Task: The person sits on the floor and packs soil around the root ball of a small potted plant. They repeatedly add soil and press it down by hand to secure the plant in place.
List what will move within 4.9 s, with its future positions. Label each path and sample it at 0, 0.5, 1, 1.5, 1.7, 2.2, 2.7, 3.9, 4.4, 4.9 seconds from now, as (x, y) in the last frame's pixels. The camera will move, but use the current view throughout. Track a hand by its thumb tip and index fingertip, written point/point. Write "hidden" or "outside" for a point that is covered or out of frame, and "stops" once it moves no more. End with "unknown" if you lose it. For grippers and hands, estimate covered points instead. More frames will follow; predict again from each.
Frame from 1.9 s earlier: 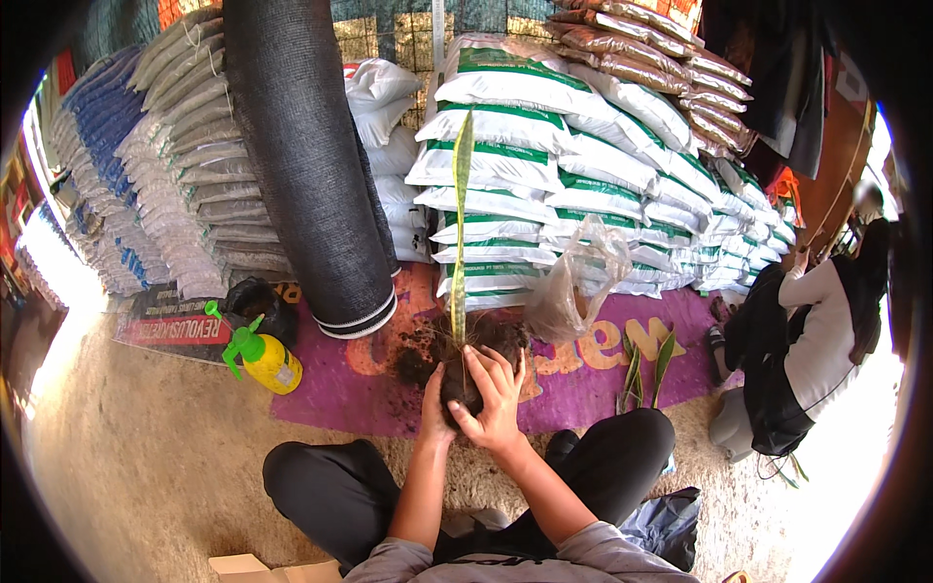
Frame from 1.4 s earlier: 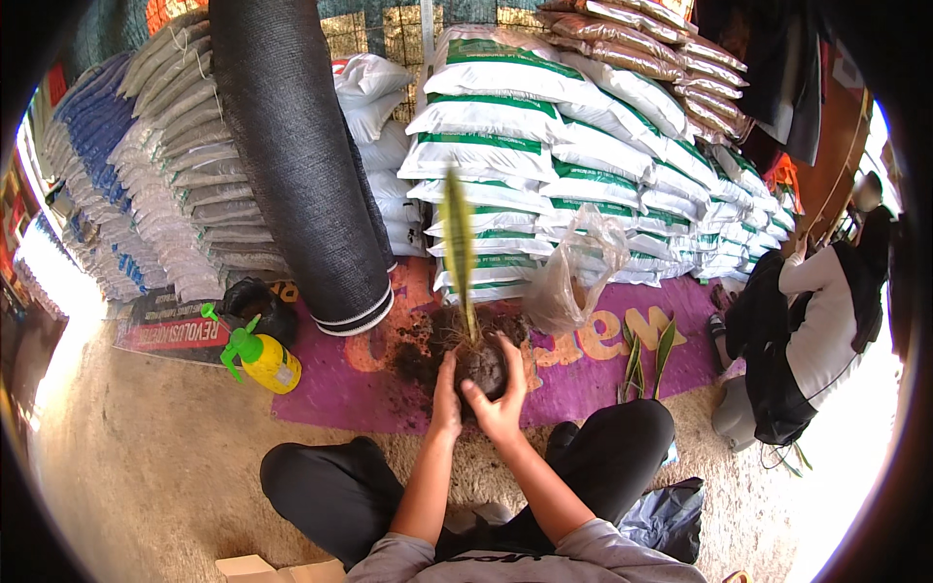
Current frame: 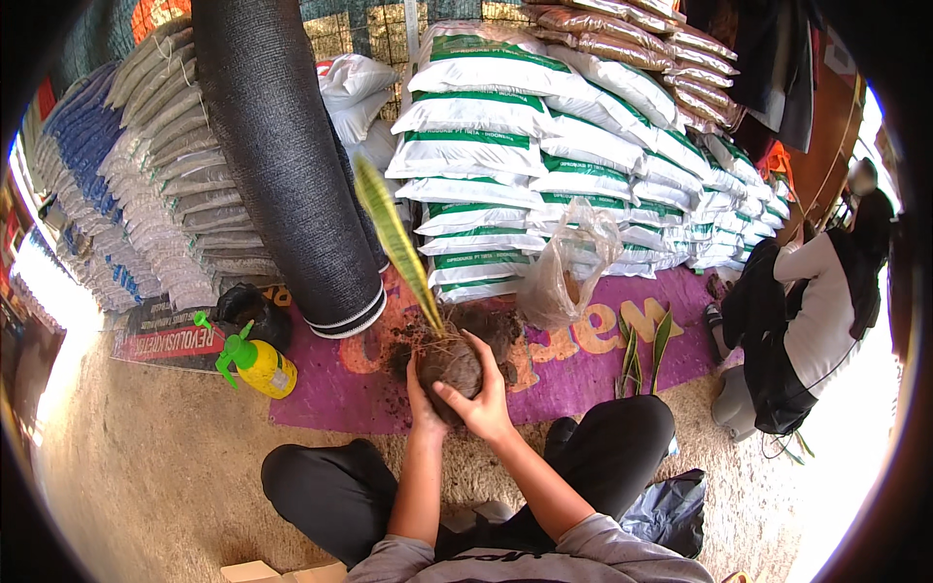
snake plant with soil root ball: (448, 369) (447, 376) (444, 378) (463, 356) (448, 372) (453, 388) (460, 364) (447, 377) (475, 364) (460, 385)
left hand: (411, 356)/(442, 343) (419, 356)/(444, 343) (417, 359)/(439, 344) (413, 353)/(439, 341) (414, 355)/(448, 342) (426, 366)/(441, 358) (419, 358)/(444, 344) (417, 359)/(442, 346) (429, 351)/(454, 341) (430, 358)/(454, 353)
right hand: (441, 383)/(469, 331) (431, 382)/(451, 335) (418, 386)/(437, 341) (450, 374)/(472, 325) (441, 384)/(462, 338) (433, 382)/(448, 341) (460, 368)/(475, 330) (433, 397)/(446, 349) (464, 381)/(495, 331) (447, 397)/(454, 357)

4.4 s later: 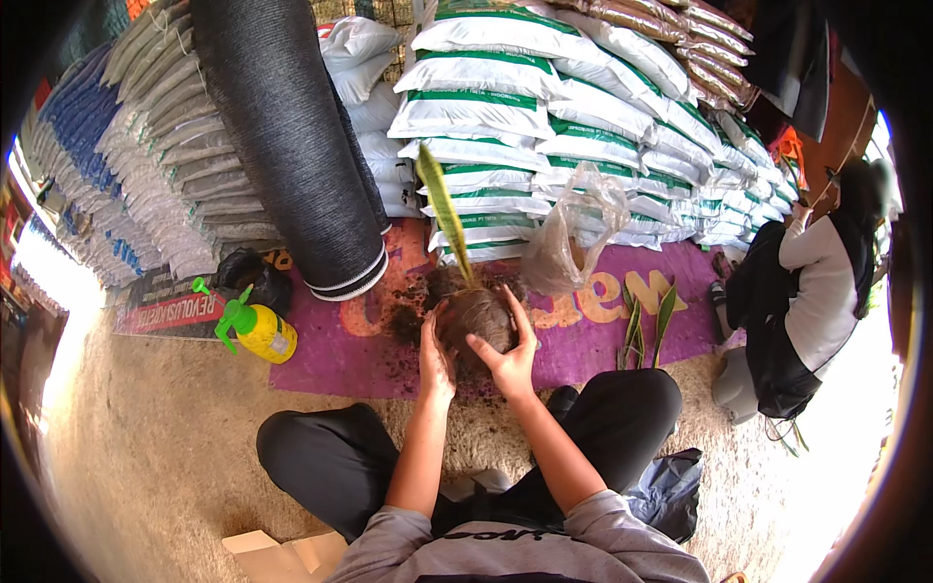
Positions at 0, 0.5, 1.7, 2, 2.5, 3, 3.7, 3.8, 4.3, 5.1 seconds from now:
snake plant with soil root ball: (474, 326) (458, 348) (475, 323) (465, 338) (464, 334) (455, 332) (455, 335) (453, 334) (475, 325) (455, 334)
left hand: (427, 312)/(453, 302) (428, 320)/(452, 315) (417, 315)/(443, 300) (433, 323)/(461, 316) (418, 316)/(449, 301) (413, 314)/(441, 303) (423, 303)/(443, 300) (415, 303)/(438, 297) (425, 286)/(452, 275) (411, 311)/(442, 287)
right hand: (462, 344)/(494, 293) (444, 360)/(452, 319) (460, 338)/(490, 291) (452, 352)/(473, 305) (450, 348)/(481, 297) (443, 350)/(472, 298) (451, 344)/(475, 297) (452, 350)/(474, 301) (510, 313)/(499, 291) (487, 329)/(490, 300)

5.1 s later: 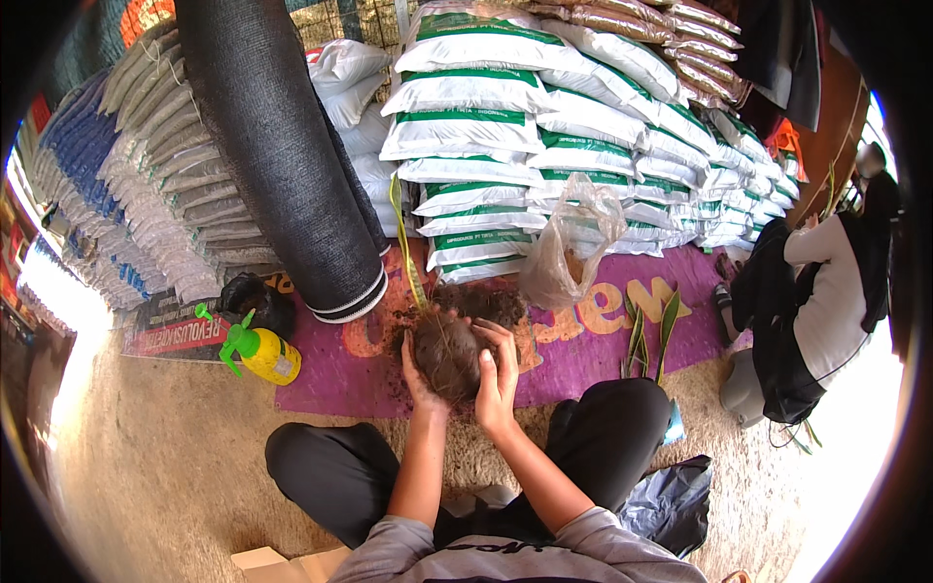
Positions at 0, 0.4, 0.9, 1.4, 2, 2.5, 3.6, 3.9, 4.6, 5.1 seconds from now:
snake plant with soil root ball: (448, 356) (439, 360) (450, 361) (469, 342) (440, 352) (437, 357) (463, 338) (447, 353) stops
left hand: (404, 334)/(434, 309) (402, 339)/(431, 326) (420, 343)/(444, 326) (405, 339)/(416, 317) (403, 339)/(431, 328) (401, 336)/(430, 321) (409, 330)/(434, 313) (415, 334)/(441, 324) stops
right hand: (477, 351)/(481, 321) (433, 372)/(447, 323) (438, 368)/(470, 315) (460, 351)/(483, 311) (427, 371)/(451, 317) (419, 371)/(433, 320) (447, 352)/(478, 304) (430, 371)/(444, 323) (436, 364)/(464, 312) (443, 362)/(469, 311)

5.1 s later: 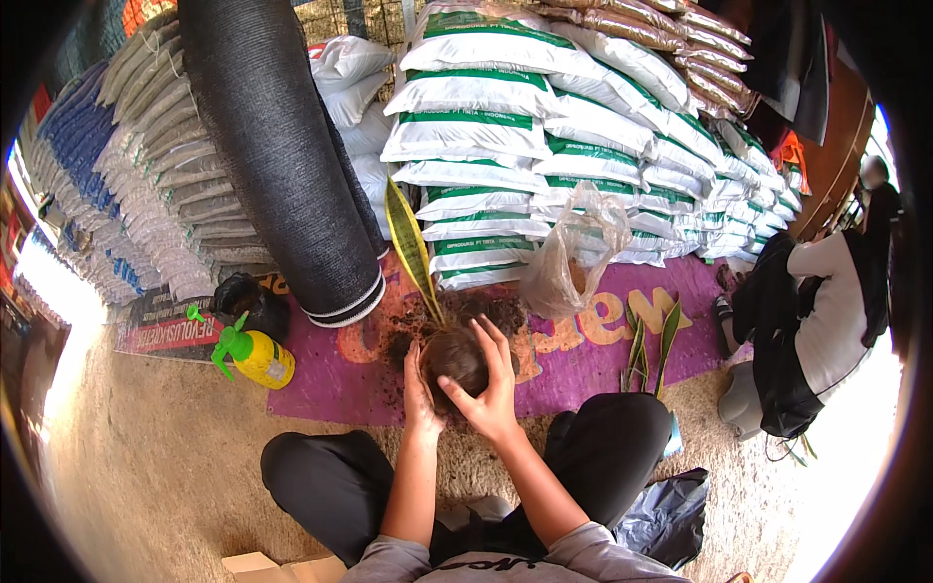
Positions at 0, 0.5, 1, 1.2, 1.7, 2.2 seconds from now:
right hand: (443, 376)/(472, 323) (431, 393)/(449, 342) (437, 386)/(473, 330) (428, 395)/(460, 333) (434, 375)/(454, 330) (447, 376)/(471, 327)

